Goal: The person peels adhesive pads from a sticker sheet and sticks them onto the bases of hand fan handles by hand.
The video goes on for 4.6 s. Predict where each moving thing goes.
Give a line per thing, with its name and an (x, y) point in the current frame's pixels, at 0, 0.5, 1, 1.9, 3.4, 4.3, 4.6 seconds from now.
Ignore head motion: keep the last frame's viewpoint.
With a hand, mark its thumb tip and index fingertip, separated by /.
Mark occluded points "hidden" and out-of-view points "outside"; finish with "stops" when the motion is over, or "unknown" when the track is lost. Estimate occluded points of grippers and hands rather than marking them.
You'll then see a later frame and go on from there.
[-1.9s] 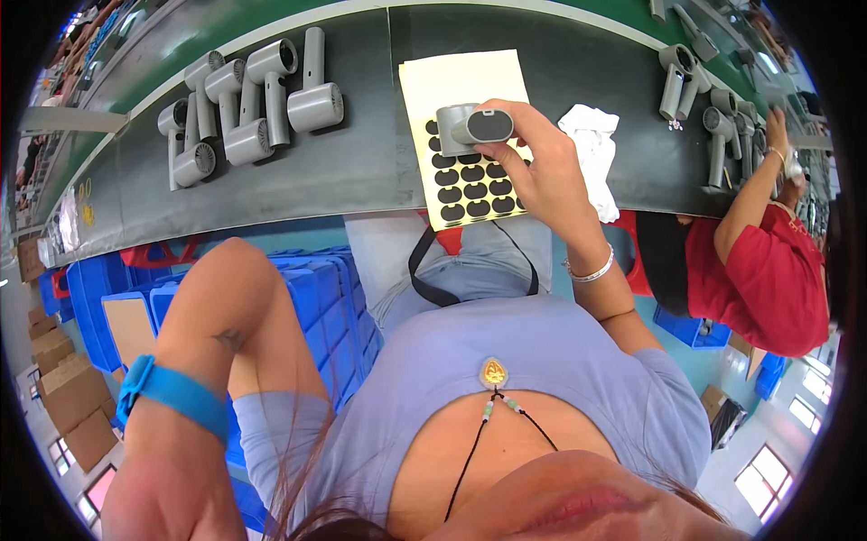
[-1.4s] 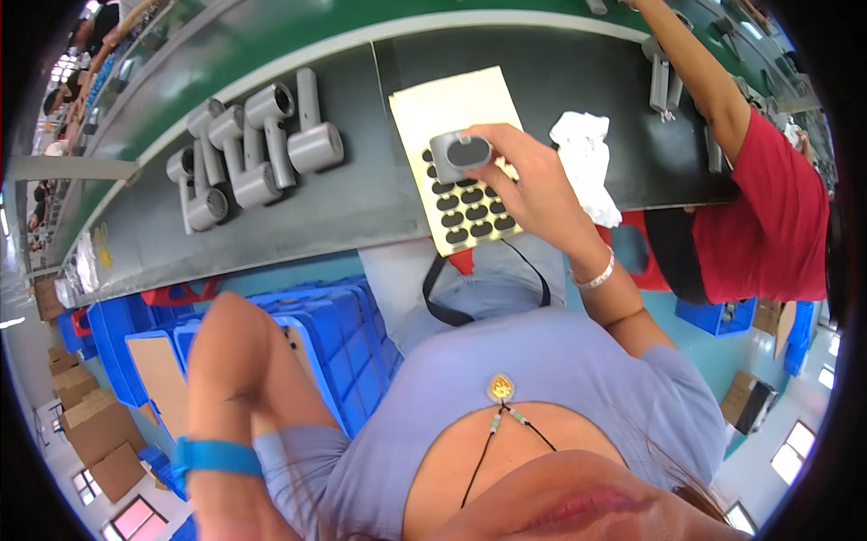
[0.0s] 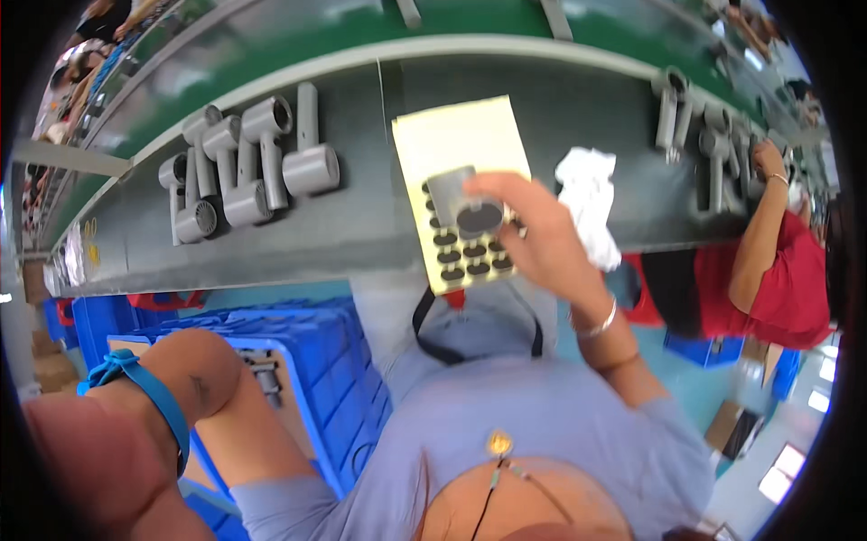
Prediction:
gray hand fan: (461, 203) (476, 180) (411, 172) (449, 177) (351, 111) (327, 119) (327, 119)
gray hand fan: (409, 11) (409, 11) (409, 11) (409, 11) (409, 11) (253, 21) (276, 10)
black oval adhesive pad: hidden hidden (522, 219) (495, 192) (511, 186) hidden hidden
left hand: (104, 380)/(38, 320) (377, 221)/(278, 42) (427, 203)/(421, 161) (452, 206)/(462, 170) (372, 153)/(349, 147) (357, 163)/(345, 144) (362, 158)/(347, 138)
right hand: (512, 226)/(481, 187) (490, 198)/(477, 168) (520, 190)/(518, 171) (509, 188)/(512, 185) (523, 186)/(526, 181) (258, 55)/(259, 11) outside

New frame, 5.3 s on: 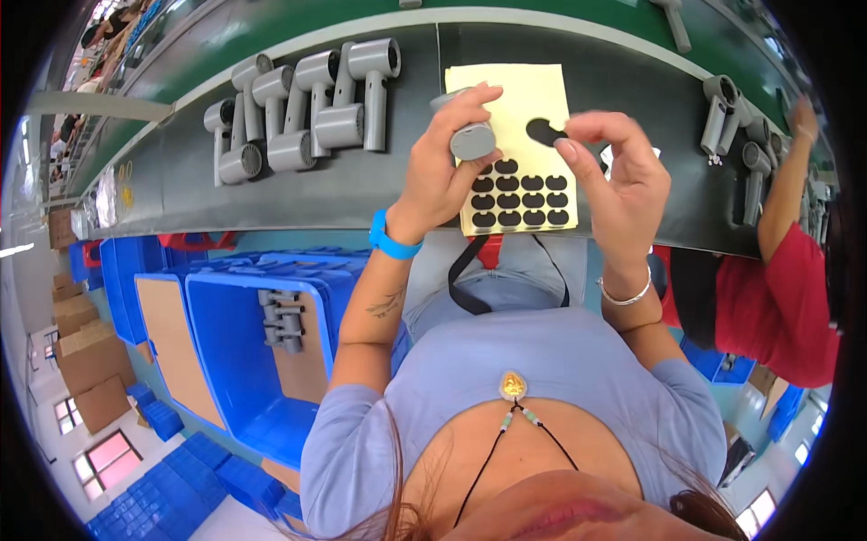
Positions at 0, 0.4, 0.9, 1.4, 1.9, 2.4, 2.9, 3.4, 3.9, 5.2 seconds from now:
gray hand fan: (465, 124) (477, 144) (478, 144) (481, 138) (483, 135) (483, 134) (485, 135) (472, 126) (372, 121) (203, 150)
gray hand fan: (410, 3) (410, 3) (410, 3) (410, 3) (410, 3) (410, 3) (410, 3) (410, 3) (410, 3) (267, 12)
black oval adhesive pad: (543, 131) (518, 193) (508, 187) (509, 182) (511, 182) (513, 182) (519, 181) (506, 172) hidden hidden
left hand: (496, 145)/(483, 108) (479, 184)/(509, 150) (496, 190)/(511, 150) (498, 188)/(514, 147) (496, 188)/(515, 145) (503, 188)/(516, 146) (520, 191)/(520, 152) (507, 182)/(509, 149) (359, 194)/(329, 183) (264, 31)/(250, 43)
right hand: (567, 145)/(587, 102) (534, 191)/(550, 157) (528, 192)/(551, 160) (528, 186)/(552, 160) (533, 183)/(555, 157) (533, 183)/(555, 158) (544, 182)/(567, 149) (541, 167)/(566, 127) (445, 185)/(425, 125) (424, 172)/(411, 153)

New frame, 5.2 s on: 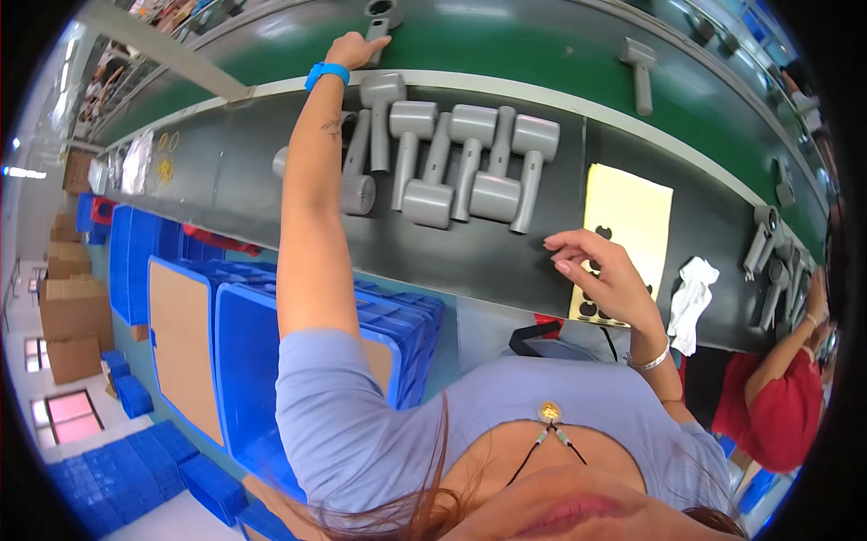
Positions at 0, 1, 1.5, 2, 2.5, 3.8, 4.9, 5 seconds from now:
gray hand fan: (378, 24) (618, 214) (615, 216) (628, 243) (632, 237) (636, 245) (629, 243) (622, 240)
black oval adhesive pad: (603, 233) (588, 221) (599, 219) (666, 293) (663, 286) (666, 291) (642, 280) (626, 283)
left hand: (378, 45)/(355, 51) (601, 225)/(610, 194) (605, 229)/(613, 198) (617, 265)/(639, 239) (633, 287)/(652, 248) (639, 292)/(652, 256) (632, 285)/(643, 258) (626, 284)/(635, 261)
right hand: (564, 265)/(554, 244) (589, 224)/(595, 213) (601, 222)/(607, 216) (670, 295)/(677, 285) (668, 277)/(686, 254) (670, 285)/(689, 267) (680, 261)/(709, 227) (655, 269)/(673, 221)

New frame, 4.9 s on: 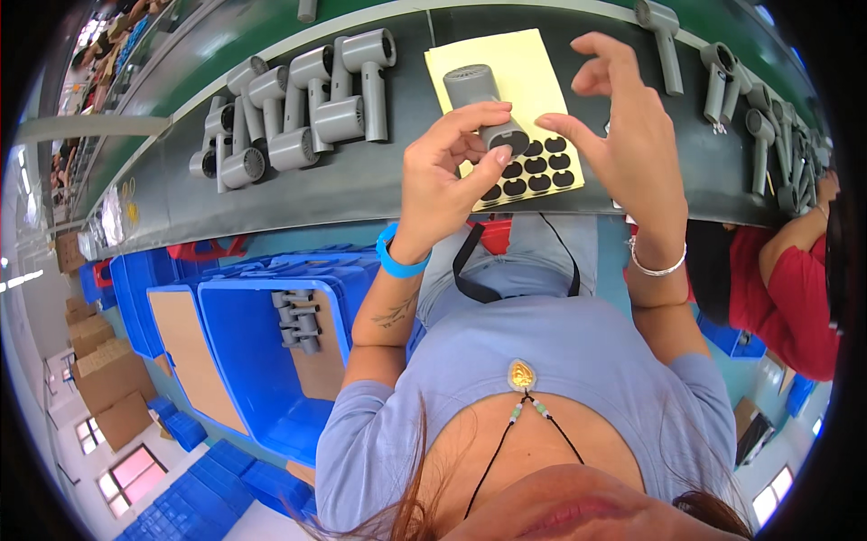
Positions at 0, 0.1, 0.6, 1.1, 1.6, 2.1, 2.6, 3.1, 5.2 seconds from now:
gray hand fan: (484, 108) (473, 108) (240, 128) (194, 149) (198, 133) stops
gray hand fan: (308, 8) (308, 8) (308, 8) (308, 8) (308, 8) outside (492, 87) (511, 101) (528, 106)
black oval adhesive pad: (509, 143) (489, 151) hidden hidden hidden hidden hidden hidden hidden
black oval adhesive pad: (555, 145) (555, 145) (555, 145) (555, 145) (555, 145) (555, 145) (554, 151) (594, 143) (578, 143)
left hand: (510, 156)/(509, 119) (501, 156)/(498, 125) (231, 180)/(219, 164) (184, 185)/(189, 179) (271, 27)/(254, 33) outside (504, 104)/(483, 67) (528, 137)/(515, 89) (557, 157)/(559, 112)
right hand: (566, 108)/(574, 48) (542, 130)/(535, 65) (416, 173)/(366, 113) (449, 168)/(424, 147) (477, 150)/(457, 130) (573, 139)/(570, 125) (567, 147)/(570, 143) (605, 140)/(607, 132) (592, 140)/(608, 109)

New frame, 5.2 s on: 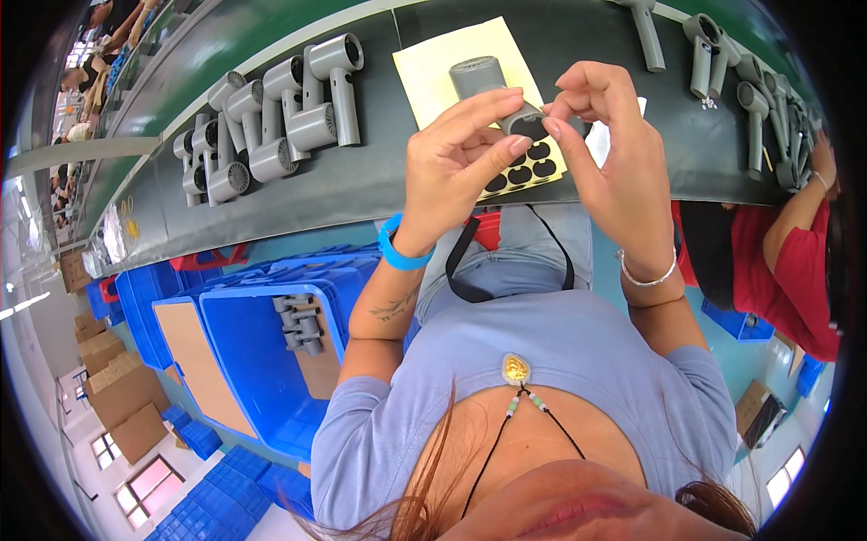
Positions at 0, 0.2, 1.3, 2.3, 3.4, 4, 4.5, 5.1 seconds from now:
gray hand fan: (492, 95) (493, 95) (481, 102) (484, 99) (492, 102) (426, 126) (148, 202) (183, 144)
black oval adhesive pad: (530, 128) (532, 132) (523, 134) (515, 132) (529, 141) (435, 140) hidden hidden
left hand: (522, 145)/(519, 98) (522, 147)/(522, 101) (499, 148)/(494, 92) (509, 151)/(508, 99) (518, 153)/(518, 109) (457, 144)/(438, 113) (148, 222)/(138, 225) (176, 130)/(165, 135)
right hand: (556, 123)/(568, 89) (559, 126)/(569, 85) (545, 150)/(556, 108) (542, 126)/(558, 91) (558, 135)/(569, 92) (474, 129)/(445, 98) (399, 134)/(371, 105) (526, 110)/(522, 83)

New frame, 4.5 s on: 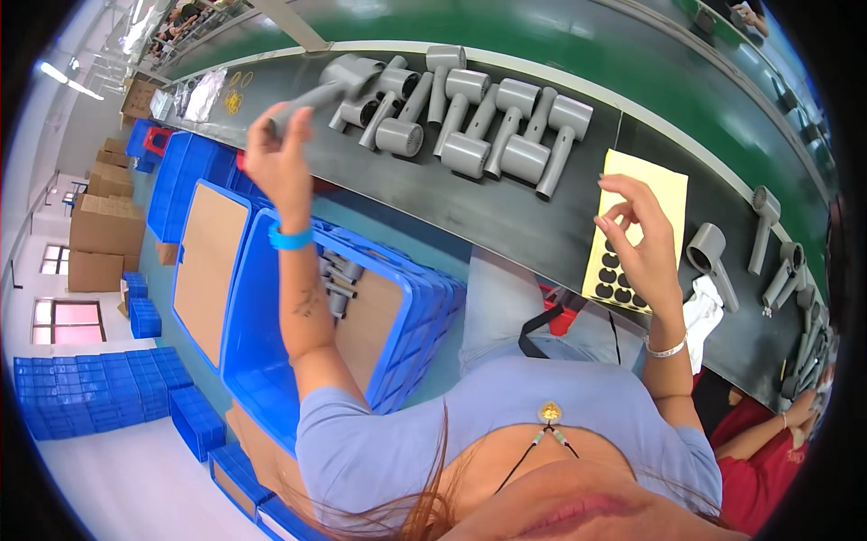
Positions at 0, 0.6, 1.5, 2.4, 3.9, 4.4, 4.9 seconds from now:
gray hand fan: (329, 89) (347, 66) (359, 89) stops
gray hand fan: (713, 261) (713, 261) (625, 258) (579, 221) (628, 248) stops
black oval adhesive pad: hidden hidden hidden (616, 222) (644, 291) stops
left hand: (311, 107)/(294, 101) (348, 49)/(332, 45) (599, 286)/(623, 238) (600, 246)/(583, 204) (624, 300)/(646, 255) stops
right hand: (606, 221)/(606, 188) (672, 256)/(681, 236) (630, 261)/(619, 252) (624, 223)/(627, 221) (656, 296)/(681, 273) stops

